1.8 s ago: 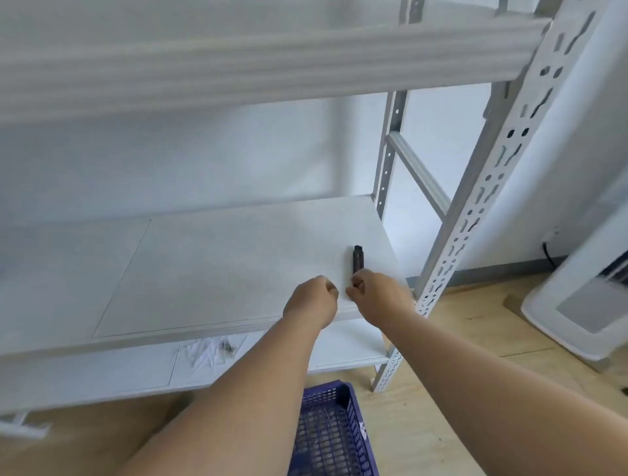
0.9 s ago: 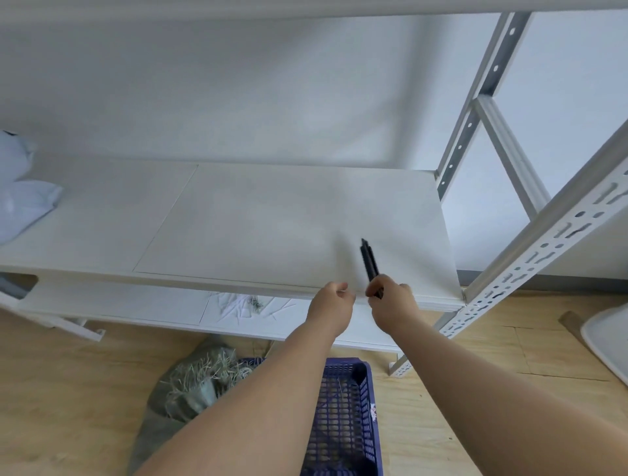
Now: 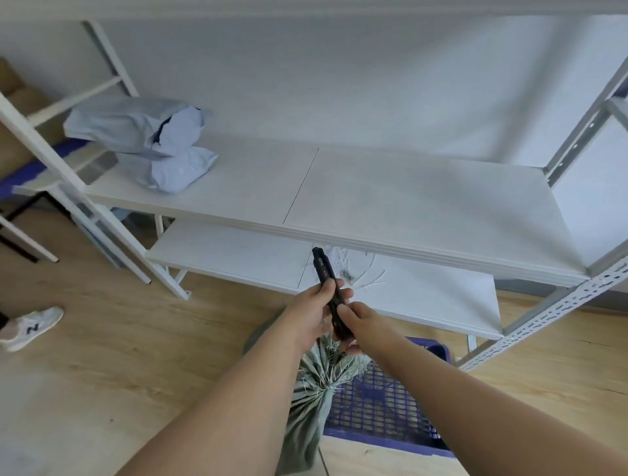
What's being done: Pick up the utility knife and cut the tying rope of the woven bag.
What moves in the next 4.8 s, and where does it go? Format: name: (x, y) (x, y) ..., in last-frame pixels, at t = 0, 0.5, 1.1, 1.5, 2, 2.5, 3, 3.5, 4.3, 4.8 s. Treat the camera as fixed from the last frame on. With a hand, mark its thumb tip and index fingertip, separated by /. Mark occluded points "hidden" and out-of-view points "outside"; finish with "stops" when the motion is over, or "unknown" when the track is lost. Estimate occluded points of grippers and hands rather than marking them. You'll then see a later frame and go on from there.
black utility knife: (332, 292) (370, 323) (370, 374) (349, 409) (343, 397) (338, 380) (336, 374) (334, 381) (349, 393) (351, 392)
green woven bag: (309, 388) (309, 388) (309, 388) (309, 388) (309, 388) (306, 388) (298, 403) (295, 417) (307, 418) (306, 421)
left hand: (333, 282)/(346, 285) (350, 299)/(370, 301) (352, 345)/(359, 344) (290, 397)/(294, 391) (319, 405)/(330, 395) (329, 390)/(325, 369) (325, 378)/(321, 370) (325, 391)/(317, 371) (338, 388)/(337, 388) (333, 391)/(333, 387)
right hand: (340, 304)/(333, 316) (373, 321)/(356, 335) (353, 352)/(350, 375) (336, 408)/(341, 415) (339, 402)/(339, 404) (335, 382)/(335, 373) (331, 370)/(332, 371) (324, 377)/(325, 379) (340, 383)/(339, 388) (341, 384)/(341, 385)

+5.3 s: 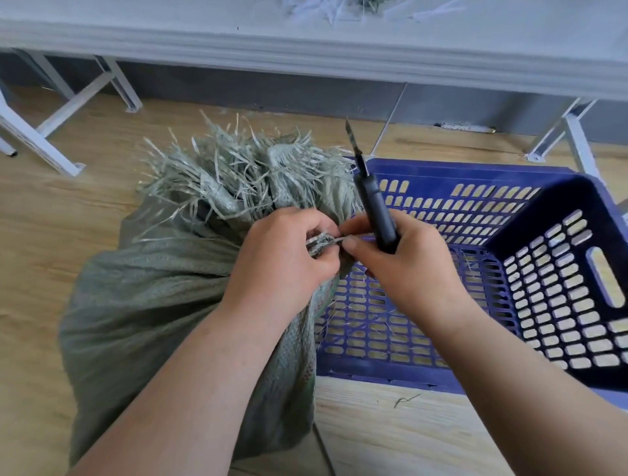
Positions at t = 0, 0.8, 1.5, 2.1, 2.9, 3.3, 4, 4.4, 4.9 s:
black utility knife: (383, 226) (360, 279) (368, 312) (376, 317) (377, 309) (381, 320) (387, 314) (392, 315) (420, 270)
green woven bag: (211, 304) (204, 294) (206, 296) (207, 295) (207, 290) (207, 288) (210, 290) stops
white plastic tie: (339, 239) (343, 210) (341, 209) (345, 209) (352, 206) (352, 204) (354, 206) (358, 207) (367, 231)
left hand: (338, 246)/(340, 231) (323, 219)/(324, 211) (324, 217)/(326, 207) (324, 217)/(329, 208) (333, 208)/(336, 206) (331, 204)/(334, 206) (333, 206)/(336, 206) (339, 209)/(342, 210) (333, 213)/(336, 211)
right hand: (344, 238)/(344, 232) (363, 254)/(349, 289) (357, 267)/(342, 303) (361, 264)/(334, 305) (364, 253)/(327, 291) (366, 256)/(330, 299) (369, 248)/(334, 292) (374, 249)/(338, 293) (398, 203)/(375, 249)

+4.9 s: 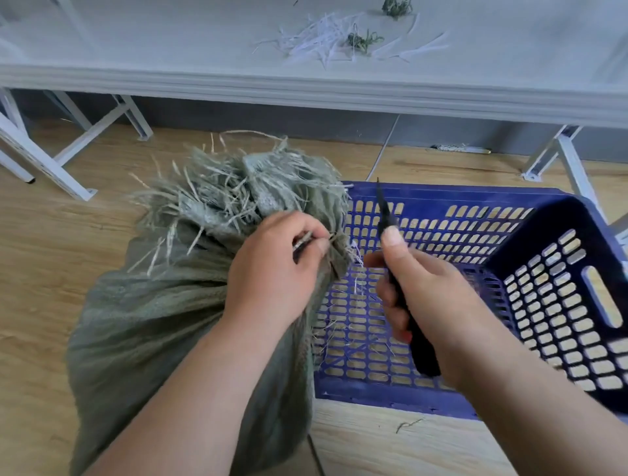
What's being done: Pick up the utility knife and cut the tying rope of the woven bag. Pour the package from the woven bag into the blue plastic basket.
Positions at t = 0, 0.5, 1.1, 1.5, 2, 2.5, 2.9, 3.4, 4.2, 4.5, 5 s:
black utility knife: (406, 292) (393, 261) (488, 114) outside (445, 232) (415, 239) (404, 229) (409, 240) (359, 276) (371, 260) (137, 271)
green woven bag: (208, 314) (210, 320) (205, 246) (226, 280) (226, 280) (226, 280) (226, 280) (202, 307) (211, 313) (220, 331) (216, 337)
white plastic tie: (355, 255) (354, 245) (386, 142) (404, 86) (422, 26) stops
left hand: (324, 238)/(327, 236) (334, 249)/(336, 239) (385, 137)/(372, 93) (400, 71)/(381, 33) (421, 241)/(419, 214) (409, 284)/(420, 264) (411, 280)/(430, 251) (326, 244)/(281, 211) (337, 321)/(341, 298) (225, 240)/(224, 211) (124, 283)/(126, 280)
right hand: (384, 229)/(364, 272) (363, 247)/(365, 253) (445, 90)/(445, 100) outside (448, 197)/(427, 208) (402, 242)/(383, 231) (391, 257)/(370, 223) (365, 236)/(364, 224) (344, 293)/(330, 274) (352, 268)/(343, 260) (126, 303)/(132, 280)

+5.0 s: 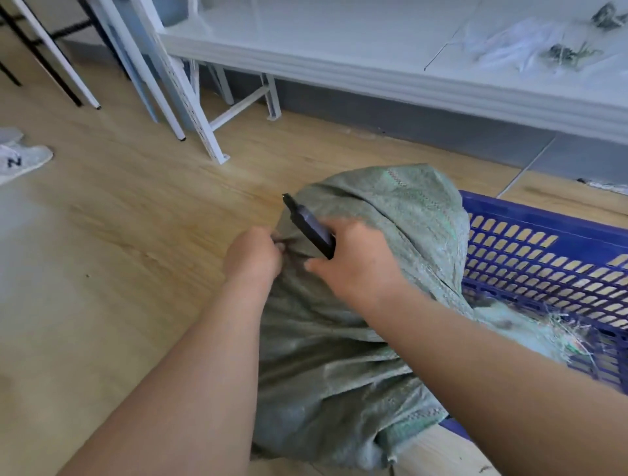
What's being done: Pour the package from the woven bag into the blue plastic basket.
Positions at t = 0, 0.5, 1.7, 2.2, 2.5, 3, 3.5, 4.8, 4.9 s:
black utility knife: (319, 238) (413, 189) (500, 262) (528, 257) (571, 264) outside hidden hidden hidden
green woven bag: (358, 314) (356, 293) (376, 311) (390, 272) (395, 249) (553, 147) hidden hidden hidden
left hand: (280, 243)/(279, 241) (314, 176)/(328, 174) (288, 278)/(275, 300) unknown
right hand: (305, 262)/(312, 244) (375, 188)/(386, 197) (468, 243)/(449, 238) (494, 252)/(482, 255) (529, 266)/(524, 263) outside unknown

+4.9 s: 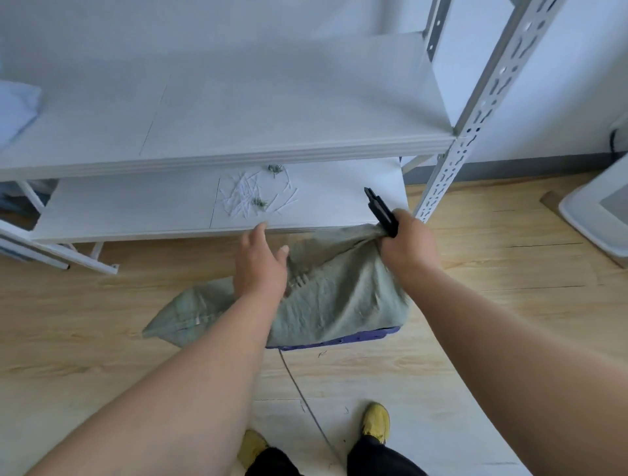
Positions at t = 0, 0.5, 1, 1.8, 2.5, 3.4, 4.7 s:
black utility knife: (386, 217) (380, 208) (388, 209) (391, 219) (308, 229) (269, 235) (341, 208)
green woven bag: (324, 290) (314, 276) (313, 266) (314, 266) (298, 279) (301, 261) (295, 267)
left hand: (282, 245)/(269, 228) (282, 257)/(289, 258) (289, 238)/(291, 235) (285, 246)/(285, 245) (291, 263)/(283, 246) (263, 251)/(257, 252) (254, 231)/(257, 228)
right hand: (396, 242)/(384, 228) (389, 227)/(381, 220) (386, 214)/(393, 213) (387, 226)/(389, 229) (314, 247)/(296, 243) (271, 247)/(260, 220) (341, 222)/(328, 211)

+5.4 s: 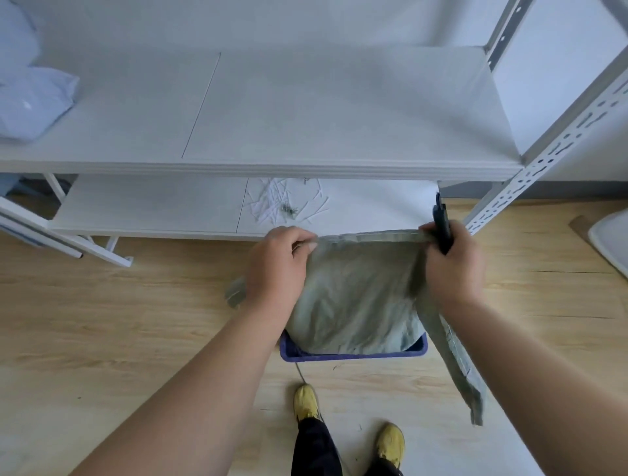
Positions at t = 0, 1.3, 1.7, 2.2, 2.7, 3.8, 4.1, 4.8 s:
black utility knife: (443, 230) (382, 226) (388, 231) (424, 234) (469, 210) (461, 234) (490, 249) (502, 199)
green woven bag: (358, 294) (337, 298) (344, 302) (367, 295) (389, 294) (425, 322) (420, 307) (427, 298)
left hand: (311, 241)/(314, 237) (277, 245)/(291, 231) (297, 255)/(304, 248) (338, 218)/(348, 213) (321, 210)/(329, 205) (426, 242)/(428, 243) (393, 228)/(393, 230) (374, 200)/(372, 209)
right hand: (434, 250)/(420, 231) (373, 229)/(372, 229) (377, 238)/(380, 243) (424, 253)/(427, 236) (465, 226)/(450, 222) (454, 244)/(456, 238) (484, 265)/(479, 256) (482, 212)/(477, 205)

